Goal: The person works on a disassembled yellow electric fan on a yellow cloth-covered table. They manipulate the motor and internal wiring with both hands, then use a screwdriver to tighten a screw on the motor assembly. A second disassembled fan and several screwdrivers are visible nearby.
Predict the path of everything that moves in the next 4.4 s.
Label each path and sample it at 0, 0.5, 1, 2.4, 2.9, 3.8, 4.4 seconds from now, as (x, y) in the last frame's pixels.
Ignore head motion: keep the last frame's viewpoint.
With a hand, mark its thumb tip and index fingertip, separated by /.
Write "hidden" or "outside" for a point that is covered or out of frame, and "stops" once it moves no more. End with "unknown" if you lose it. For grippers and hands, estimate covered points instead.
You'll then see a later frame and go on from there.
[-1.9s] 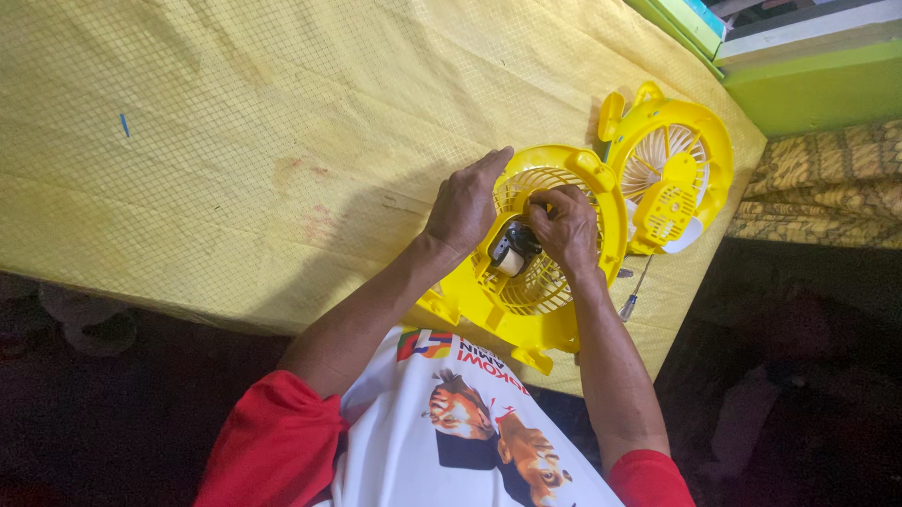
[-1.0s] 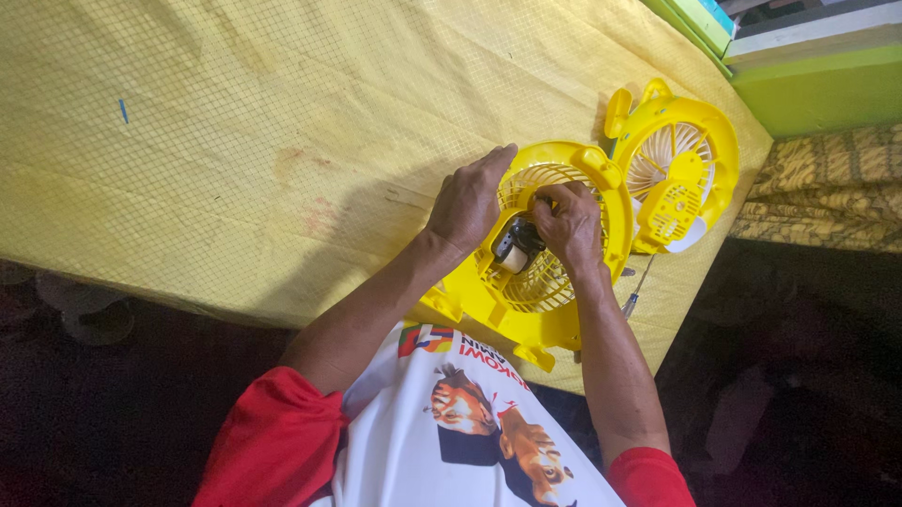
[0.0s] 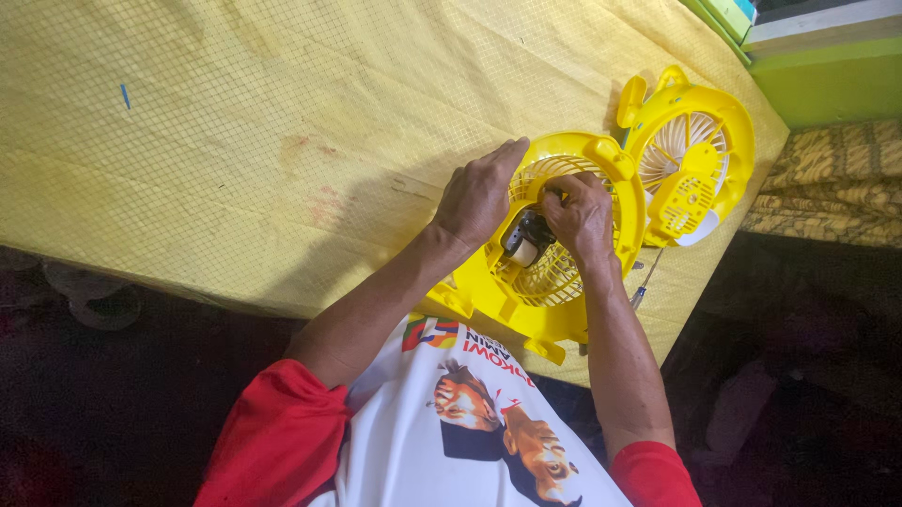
yellow fan housing with motor: (540, 239) (539, 242) (531, 242) (509, 233) stops
left hand: (500, 172)/(519, 137) (497, 176)/(521, 136) (532, 202)/(559, 184) (530, 190)/(558, 165) (528, 189)/(564, 166) (504, 188)/(545, 159) (529, 186)/(555, 167)
right hand: (551, 191)/(549, 182) (546, 201)/(549, 186) (567, 206)/(567, 189) (537, 213)/(542, 190) stops

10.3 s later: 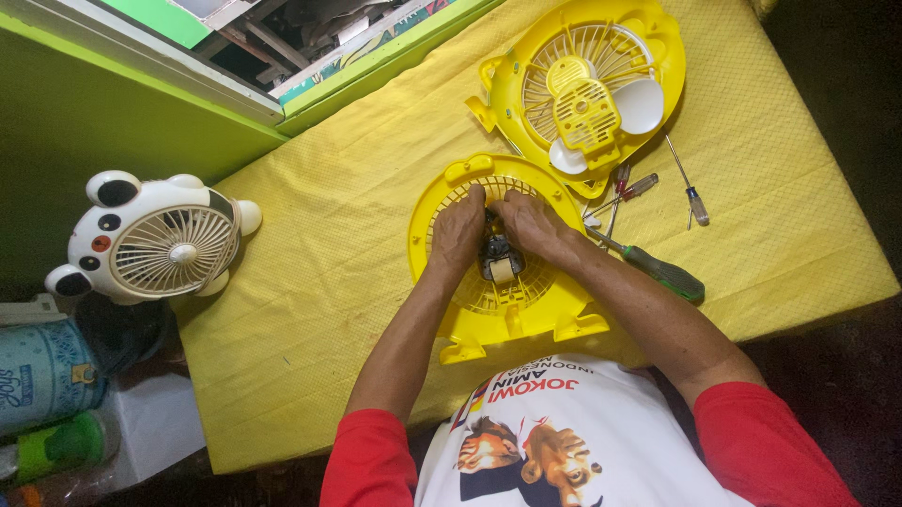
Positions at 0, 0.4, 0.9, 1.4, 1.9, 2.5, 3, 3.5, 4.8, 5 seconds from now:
left hand: (478, 211)/(474, 202) (481, 210)/(478, 203) (479, 211)/(476, 205) (478, 221)/(470, 201) (477, 225)/(473, 201) (469, 219)/(472, 194) (472, 215)/(473, 190) (476, 214)/(474, 187) (466, 226)/(451, 204) (468, 227)/(446, 211)
right hand: (504, 221)/(490, 208) (505, 221)/(494, 213) (506, 219)/(492, 210) (506, 223)/(493, 212) (506, 223)/(494, 210) (504, 224)/(492, 208) (503, 222)/(493, 210) (507, 222)/(494, 209) (495, 217)/(482, 200) (482, 221)/(471, 210)

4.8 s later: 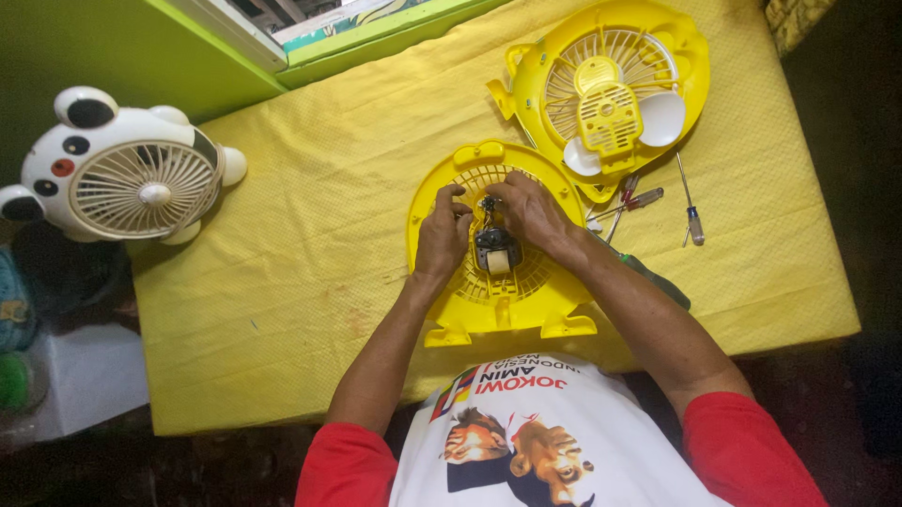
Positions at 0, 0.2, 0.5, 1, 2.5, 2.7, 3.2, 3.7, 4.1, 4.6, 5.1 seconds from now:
left hand: (469, 214)/(458, 189) (471, 215)/(450, 196) (473, 213)/(455, 193) (467, 221)/(466, 199) (482, 216)/(476, 209) (484, 219)/(477, 211) (486, 211)/(476, 212) (489, 211)/(475, 210) (493, 215)/(473, 210) (492, 213)/(473, 209) (485, 214)/(473, 207)
right hand: (499, 209)/(489, 189) (487, 211)/(478, 198) (478, 217)/(474, 206) (495, 206)/(483, 203) (497, 217)/(484, 200) (495, 215)/(483, 201) (500, 216)/(485, 201) (496, 210)/(479, 198) (499, 204)/(481, 193) (481, 210)/(474, 200) (480, 206)/(477, 202)

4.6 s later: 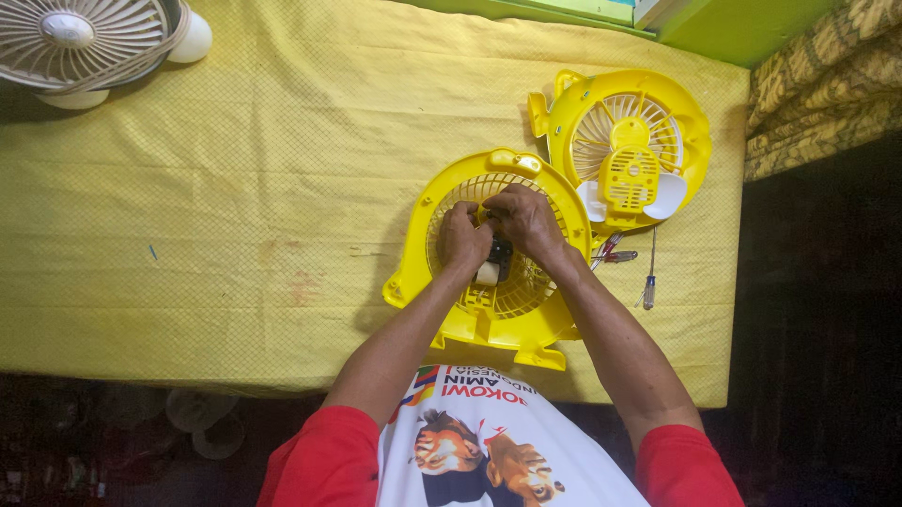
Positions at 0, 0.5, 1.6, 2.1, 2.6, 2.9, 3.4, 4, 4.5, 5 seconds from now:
yellow fan housing with motor: (493, 255) (494, 253) (494, 254) (496, 254) (496, 255) (495, 256) (517, 257) (499, 243) (500, 230) (504, 229)
left hand: (495, 221)/(474, 209) (487, 219)/(473, 206) (484, 221)/(473, 207) (485, 219)/(475, 205) (478, 218)/(477, 205) (473, 216)/(472, 202) (475, 211)/(473, 187) (427, 219)/(425, 197) (426, 226)/(422, 197) (436, 219)/(431, 191)
right hand: (492, 216)/(488, 203) (490, 211)/(488, 205) (485, 214)/(485, 210) (488, 211)/(486, 206) (491, 210)/(488, 205) (525, 211)/(521, 199) (615, 265)/(625, 246) (575, 263)/(583, 232) (578, 247)/(583, 224) (574, 235)/(606, 208)

